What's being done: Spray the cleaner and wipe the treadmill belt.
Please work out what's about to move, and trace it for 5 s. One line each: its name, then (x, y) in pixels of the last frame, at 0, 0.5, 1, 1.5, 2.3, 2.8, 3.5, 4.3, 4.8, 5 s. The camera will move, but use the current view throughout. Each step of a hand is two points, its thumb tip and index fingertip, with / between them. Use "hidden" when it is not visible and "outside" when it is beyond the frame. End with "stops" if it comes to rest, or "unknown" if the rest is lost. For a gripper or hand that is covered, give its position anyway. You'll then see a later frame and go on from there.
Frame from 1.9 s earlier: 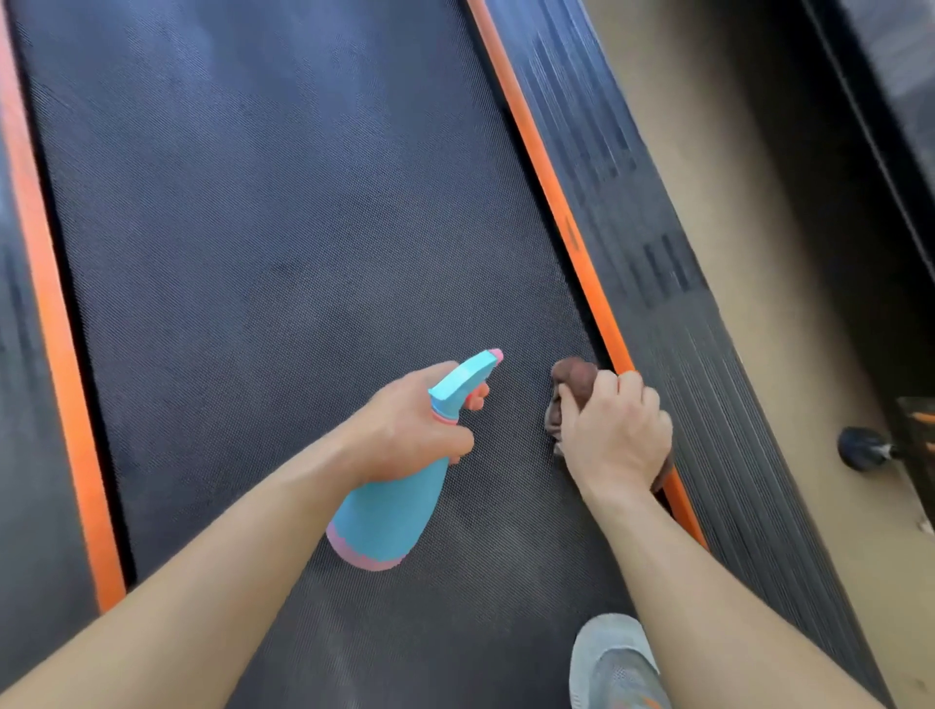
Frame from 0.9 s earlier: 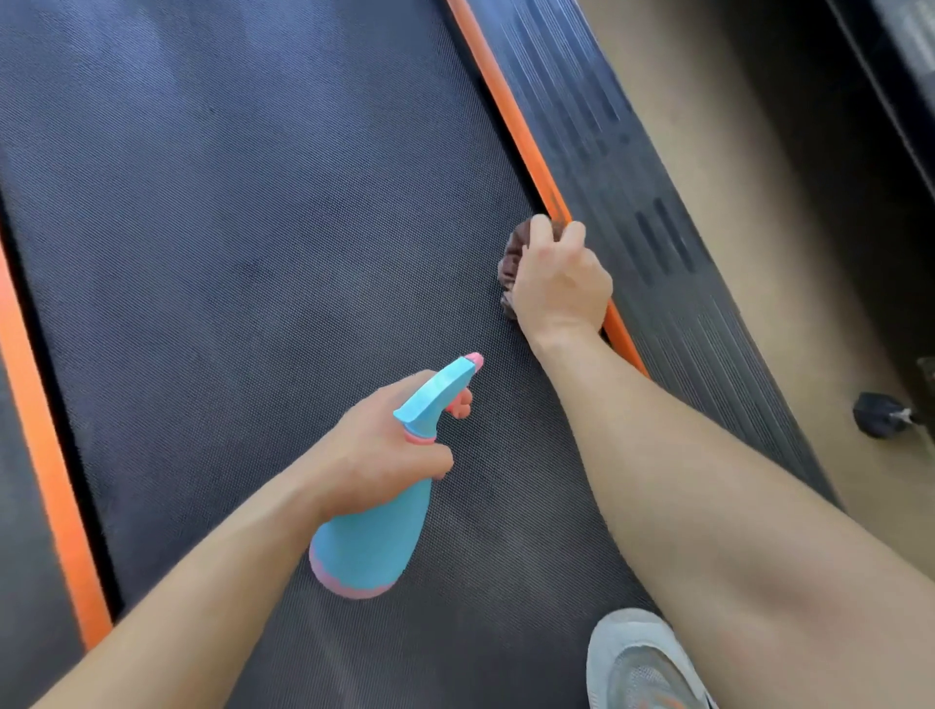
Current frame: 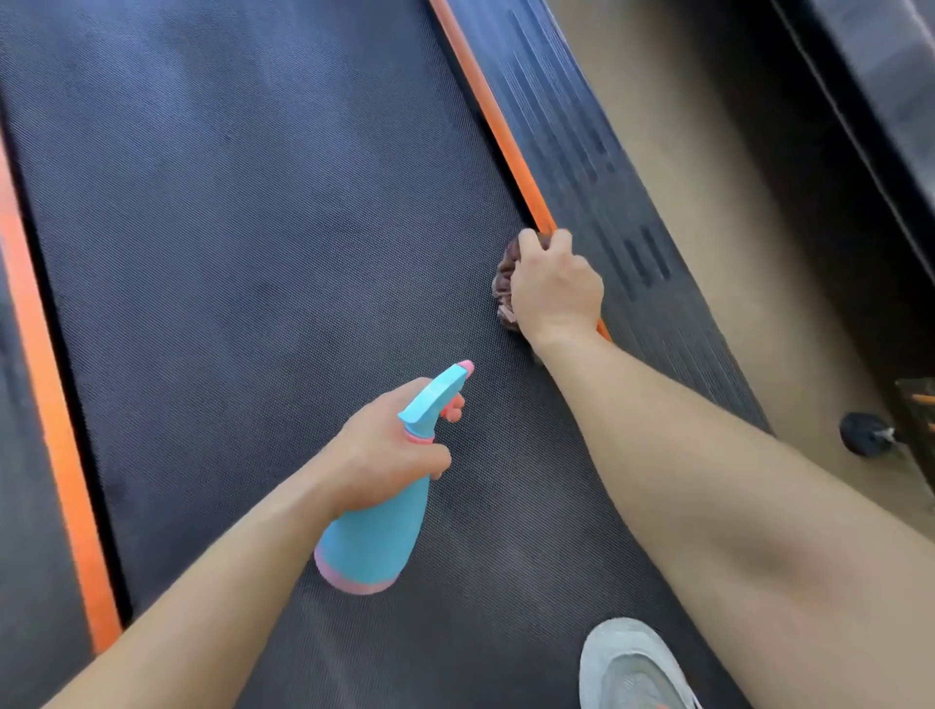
blue and pink spray bottle: (384, 494) (372, 492) (379, 507) (387, 620) outside (507, 708) outside outside outside outside
brown cleaning cloth: (519, 282) (509, 420) (509, 421) (509, 422) (617, 626) (617, 632) (601, 534) (583, 449) (549, 478) (552, 620)
left hand: (440, 462)/(465, 406) (429, 462)/(447, 416) (424, 469)/(443, 424) (428, 575)/(447, 500) (544, 706)/(546, 655) (565, 680)/(568, 612) (539, 703)/(535, 647) outside/(517, 635) outside/(490, 653) outside/(471, 652)
right hand: (533, 270)/(535, 249) (504, 426)/(513, 396) (481, 432)/(504, 394) (482, 429)/(504, 393) (595, 628)/(617, 585) (597, 637)/(613, 588) (592, 524)/(603, 492) (584, 448)/(593, 429) (528, 476)/(538, 443) (526, 623)/(526, 583)

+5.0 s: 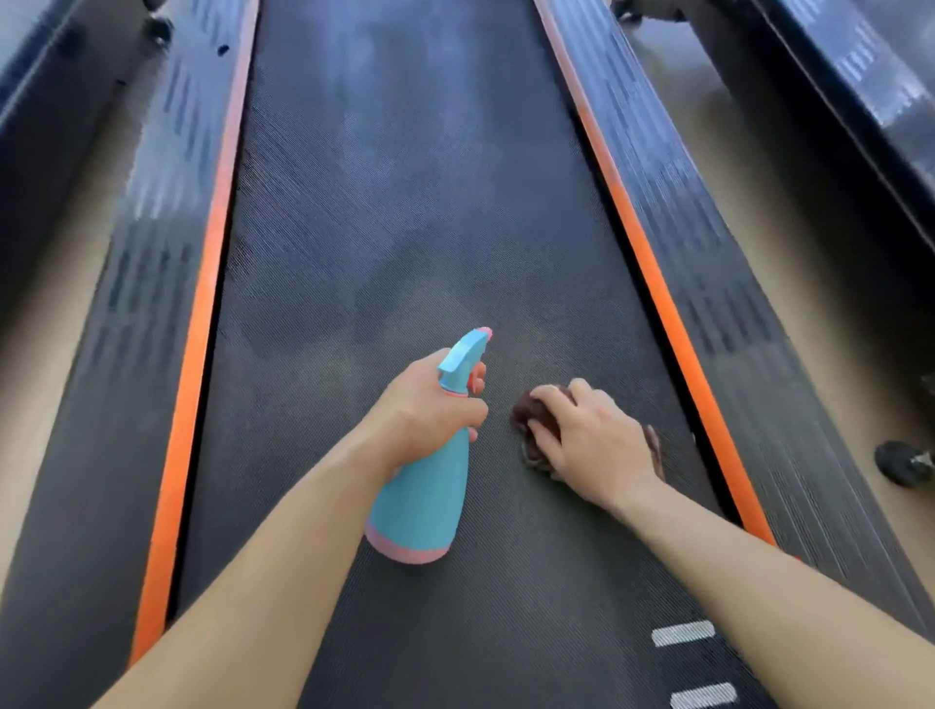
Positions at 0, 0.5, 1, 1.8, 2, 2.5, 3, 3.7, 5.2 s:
blue and pink spray bottle: (428, 463) (407, 505) (398, 526) (367, 464) (354, 453) (340, 444) (339, 443) (343, 536) (291, 457)
brown cleaning cloth: (555, 433) (540, 482) (545, 467) (504, 345) (475, 436) (455, 418) (473, 435) (478, 442) (382, 327)
left hand: (476, 420)/(487, 378) (459, 460)/(469, 429) (450, 472)/(451, 457) (410, 420)/(428, 374) (396, 408)/(410, 357) (375, 399)/(395, 356) (377, 393)/(395, 333) (373, 467)/(368, 451) (306, 394)/(311, 355)
right hand: (532, 425)/(538, 400) (514, 473)/(525, 446) (531, 452)/(548, 421) (488, 332)/(503, 316) (455, 430)/(464, 409) (438, 406)/(447, 384) (457, 421)/(468, 396) (462, 432)/(475, 404) (360, 316)/(373, 299)

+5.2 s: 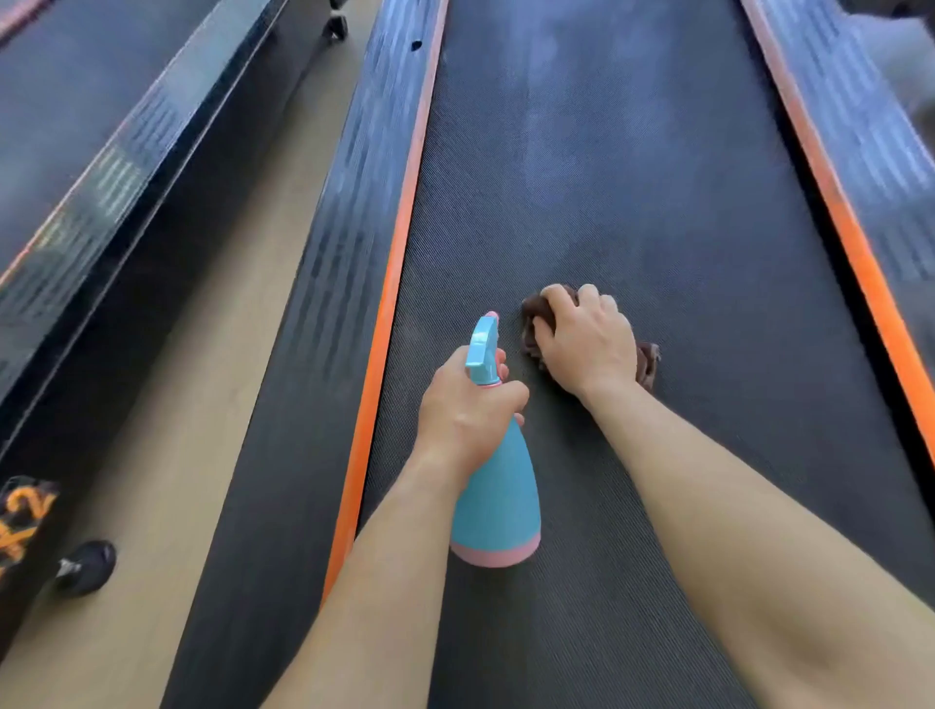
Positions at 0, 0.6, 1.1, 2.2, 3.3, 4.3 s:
blue and pink spray bottle: (492, 456) (473, 451) (441, 442) (343, 504) (378, 509) outside
brown cleaning cloth: (555, 332) (557, 418) (536, 400) (483, 479) (520, 521) (519, 521)
left hand: (517, 395)/(519, 355) (505, 392)/(504, 354) (469, 391)/(473, 349) (373, 447)/(385, 389) (416, 449)/(422, 392) (436, 614)/(431, 568)
right hand: (537, 318)/(549, 302) (532, 406)/(540, 384) (516, 387)/(528, 366) (457, 484)/(460, 455) (499, 514)/(509, 489) (505, 509)/(513, 481)

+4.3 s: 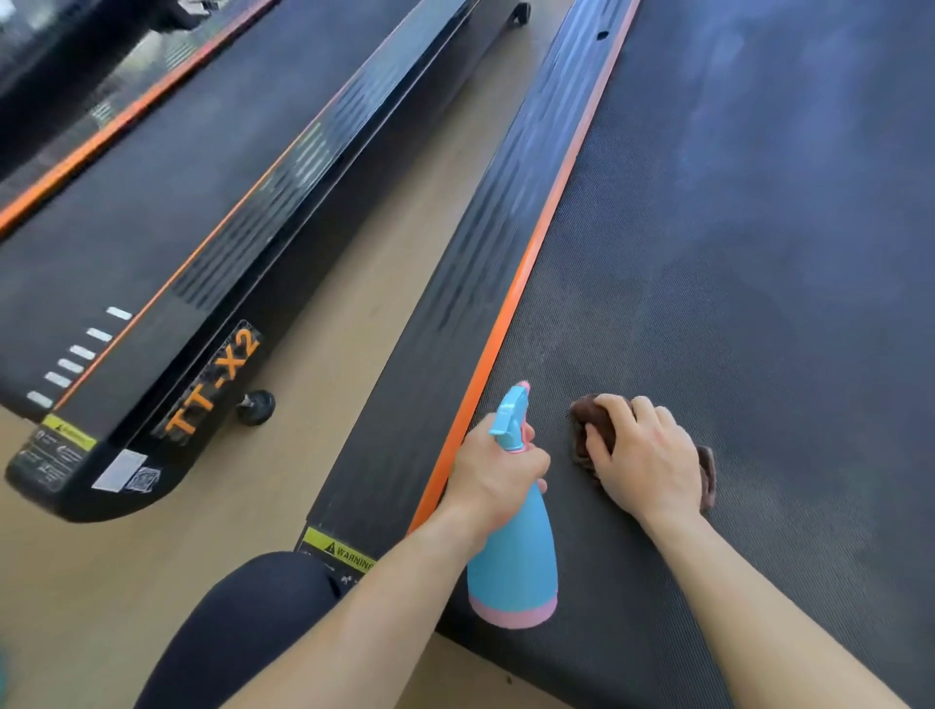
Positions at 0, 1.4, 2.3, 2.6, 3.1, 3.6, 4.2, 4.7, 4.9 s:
blue and pink spray bottle: (513, 520) (446, 423) (449, 433) (463, 436) (510, 536) (538, 564) (524, 516) (544, 538) (545, 538)
brown cleaning cloth: (606, 440) (541, 321) (547, 313) (549, 444) (671, 555) (707, 567) (674, 468) (717, 489) (673, 542)
left hand: (541, 456)/(543, 428) (473, 375)/(480, 339) (477, 382)/(490, 341) (495, 389)/(509, 363) (563, 507)/(587, 470) (603, 557)/(621, 524) (580, 502)/(611, 461) (606, 535)/(634, 488) (600, 530)/(632, 493)
right hand: (596, 427)/(608, 408) (522, 309)/(539, 300) (533, 296)/(550, 286) (532, 430)/(544, 416) (658, 537)/(673, 512) (702, 546)/(722, 528) (664, 450)/(676, 436) (706, 471)/(718, 453) (661, 528)/(677, 515)

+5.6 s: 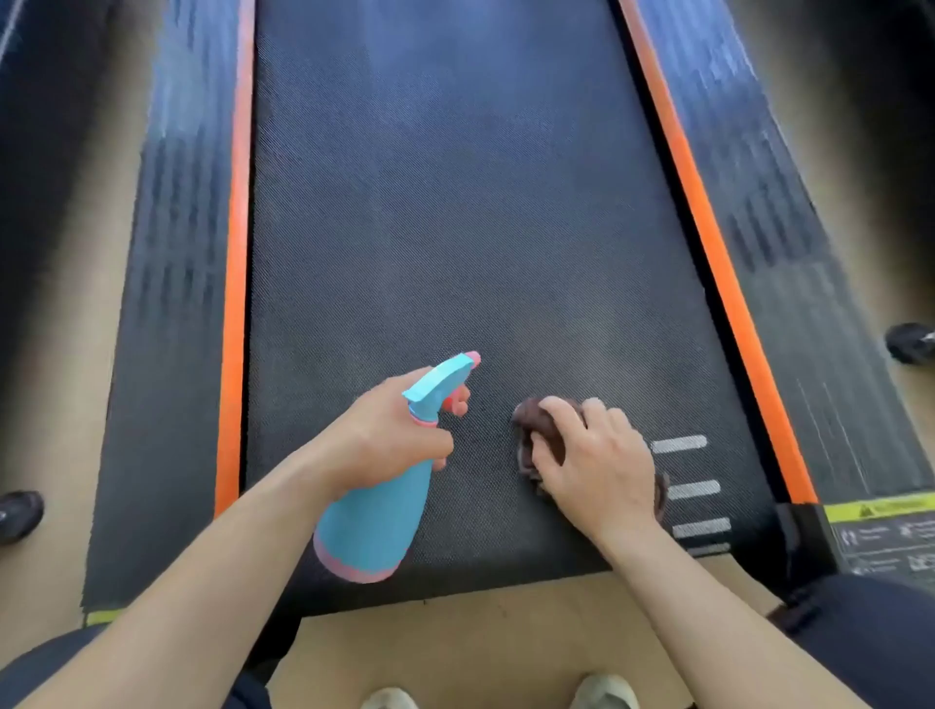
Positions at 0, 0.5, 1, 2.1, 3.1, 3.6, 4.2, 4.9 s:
blue and pink spray bottle: (389, 481) (414, 515) (382, 480) (369, 470) (544, 476) (525, 424) (524, 406) (522, 406)
brown cleaning cloth: (552, 444) (587, 484) (593, 334) (521, 417) (668, 481) (672, 308) (684, 330) (633, 425)
left hand: (443, 447)/(469, 400) (474, 489)/(481, 468) (434, 451)/(464, 406) (428, 442)/(446, 393) (611, 454)/(622, 440) (586, 396)/(612, 370) (582, 383)/(604, 361) (585, 386)/(601, 360)
right hand: (542, 436)/(554, 410) (578, 475)/(595, 447) (581, 318)/(599, 306) (505, 408)/(521, 391) (669, 467)/(691, 461) (668, 289)/(686, 283) (689, 320)/(703, 318) (621, 411)/(636, 402)

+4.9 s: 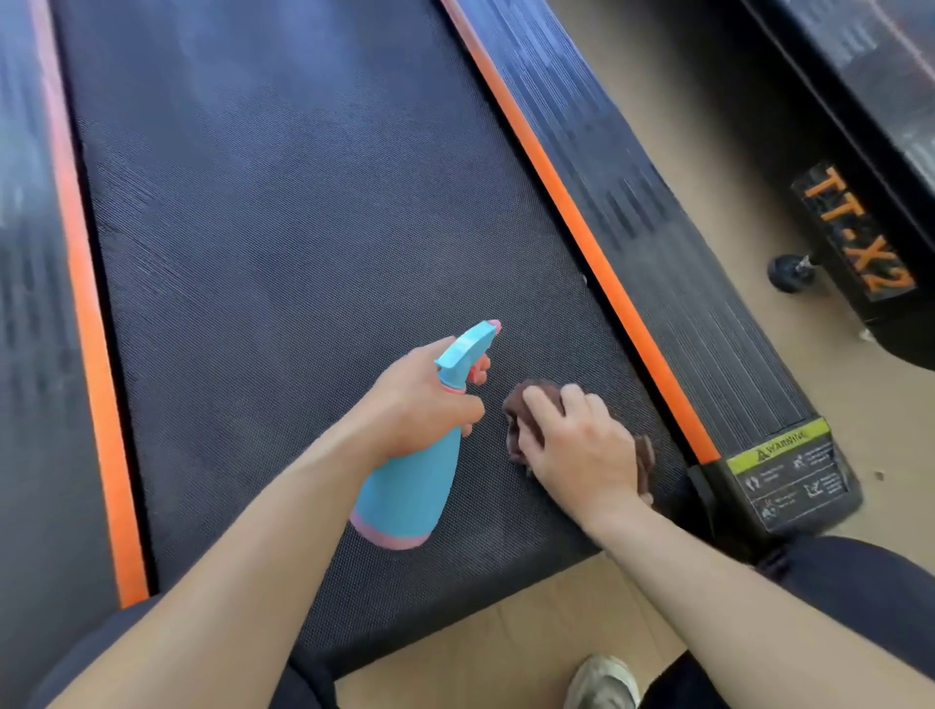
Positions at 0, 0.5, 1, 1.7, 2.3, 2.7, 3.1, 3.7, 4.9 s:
blue and pink spray bottle: (418, 449) (423, 487) outside outside outside outside outside outside outside
brown cleaning cloth: (544, 428) (517, 351) (586, 578) (405, 635) (384, 557) (321, 482) (271, 582) (248, 524) (198, 534)
left hand: (473, 414)/(487, 381) (476, 447)/(482, 397) (456, 657)/(472, 591) outside outside/(267, 677) outside/(225, 675) outside/(176, 701) outside outside
right hand: (529, 418)/(542, 404) (500, 347)/(516, 327) (566, 564)/(573, 532) (378, 633)/(386, 588) (360, 555)/(367, 519) (293, 475)/(306, 440) (244, 594)/(245, 559) (212, 524)/(225, 489) (162, 543)/(174, 509)

